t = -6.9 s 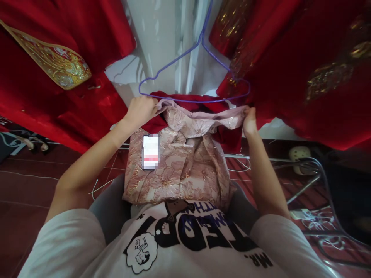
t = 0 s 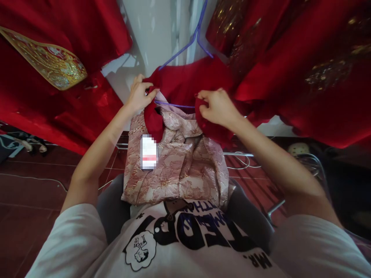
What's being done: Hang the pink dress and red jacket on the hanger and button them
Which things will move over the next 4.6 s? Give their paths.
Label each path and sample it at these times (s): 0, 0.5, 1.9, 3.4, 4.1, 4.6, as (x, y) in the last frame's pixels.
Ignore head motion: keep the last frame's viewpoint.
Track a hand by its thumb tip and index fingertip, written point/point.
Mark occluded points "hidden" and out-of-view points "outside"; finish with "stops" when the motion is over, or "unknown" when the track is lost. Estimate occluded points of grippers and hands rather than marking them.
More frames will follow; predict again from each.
pink brocade dress: (180, 156) (179, 166) stops
left hand: (160, 90)/(152, 94) (177, 66)/(175, 72) (189, 107)/(190, 104) (189, 110)/(191, 111) (194, 111)/(195, 116) (189, 109)/(185, 105)
right hand: (200, 105)/(197, 106) (197, 98)/(206, 84) (190, 113)/(191, 97) (191, 109)/(193, 99) (194, 105)/(192, 98) (192, 107)/(190, 96)

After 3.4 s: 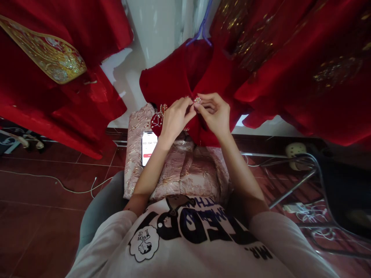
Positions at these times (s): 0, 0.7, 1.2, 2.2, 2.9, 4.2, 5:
left hand: (191, 107)/(193, 108) (197, 108)/(197, 113) (191, 105)/(187, 102) (195, 100)/(192, 102) (184, 104)/(191, 101) (161, 111)/(170, 110) (166, 112)/(169, 107)
right hand: (194, 105)/(195, 96) (197, 102)/(194, 94) (195, 103)/(192, 92) (193, 97)/(194, 88) (189, 117)/(200, 91) (174, 124)/(177, 113) (172, 124)/(169, 113)

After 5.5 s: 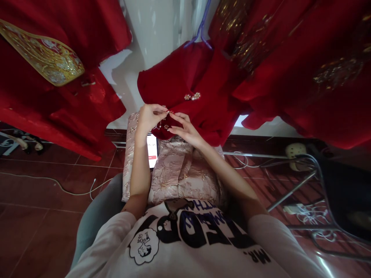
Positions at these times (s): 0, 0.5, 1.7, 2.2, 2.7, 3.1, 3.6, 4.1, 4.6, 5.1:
left hand: (165, 114)/(168, 110) (165, 114)/(168, 112) (168, 135)/(169, 132) (163, 134)/(169, 129) (165, 133)/(169, 130) (166, 133)/(169, 130) (165, 132)/(169, 130) (159, 131)/(164, 128) (160, 131)/(163, 129) (165, 133)/(168, 132)
right hand: (168, 130)/(166, 114) (167, 129)/(167, 115) (188, 135)/(190, 132) (175, 137)/(177, 135) (175, 131)/(169, 129) (174, 131)/(169, 131) (174, 132)/(168, 131) (181, 127)/(175, 128) (183, 124)/(179, 124) (175, 135)/(170, 131)

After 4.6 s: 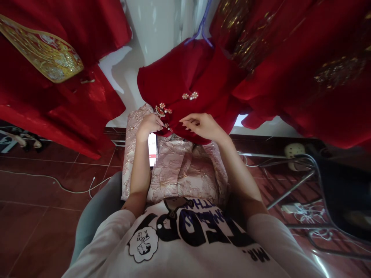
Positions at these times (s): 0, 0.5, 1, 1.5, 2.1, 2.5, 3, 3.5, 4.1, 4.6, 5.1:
left hand: (160, 129)/(163, 128) (165, 132)/(168, 131) (167, 130)/(168, 130) (168, 129)/(169, 128) (170, 131)/(168, 129) (169, 131)/(167, 129) (170, 131)/(167, 129) (168, 131)/(168, 128) (169, 104)/(171, 111) (169, 109)/(171, 111) (184, 101)/(183, 103)
right hand: (183, 123)/(178, 123) (175, 134)/(170, 130) (173, 135)/(168, 130) (173, 134)/(169, 129) (172, 133)/(169, 129) (172, 133)/(169, 130) (171, 132)/(169, 130) (173, 132)/(170, 130) (181, 136)/(183, 129) (183, 139)/(184, 133) (196, 145)/(196, 139)

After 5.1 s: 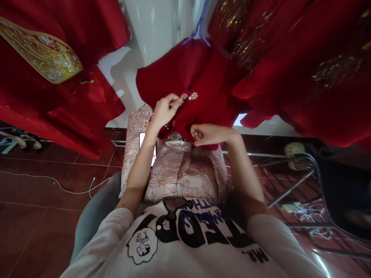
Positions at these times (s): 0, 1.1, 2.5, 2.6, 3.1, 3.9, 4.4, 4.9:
pink brocade dress: (177, 165) (177, 165) (177, 152) (177, 152) (178, 152) (178, 154) stops
red jacket with jeweled buttons: (187, 90) (189, 85) (188, 85) (188, 89) (189, 93) (190, 98) (202, 101) (202, 101)
left hand: (183, 101)/(182, 103) (180, 98)/(177, 99) (134, 59)/(142, 82) (137, 72)/(146, 93) (147, 60)/(138, 75) (140, 101)/(141, 105) (171, 98)/(177, 102) (176, 109)/(183, 111)
right hand: (195, 144)/(195, 139) (181, 79)/(192, 69) (236, 86)/(237, 83) (235, 83)/(236, 76) (240, 77)/(236, 73) (248, 98)/(241, 97) (230, 124)/(224, 115) (247, 98)/(245, 96)

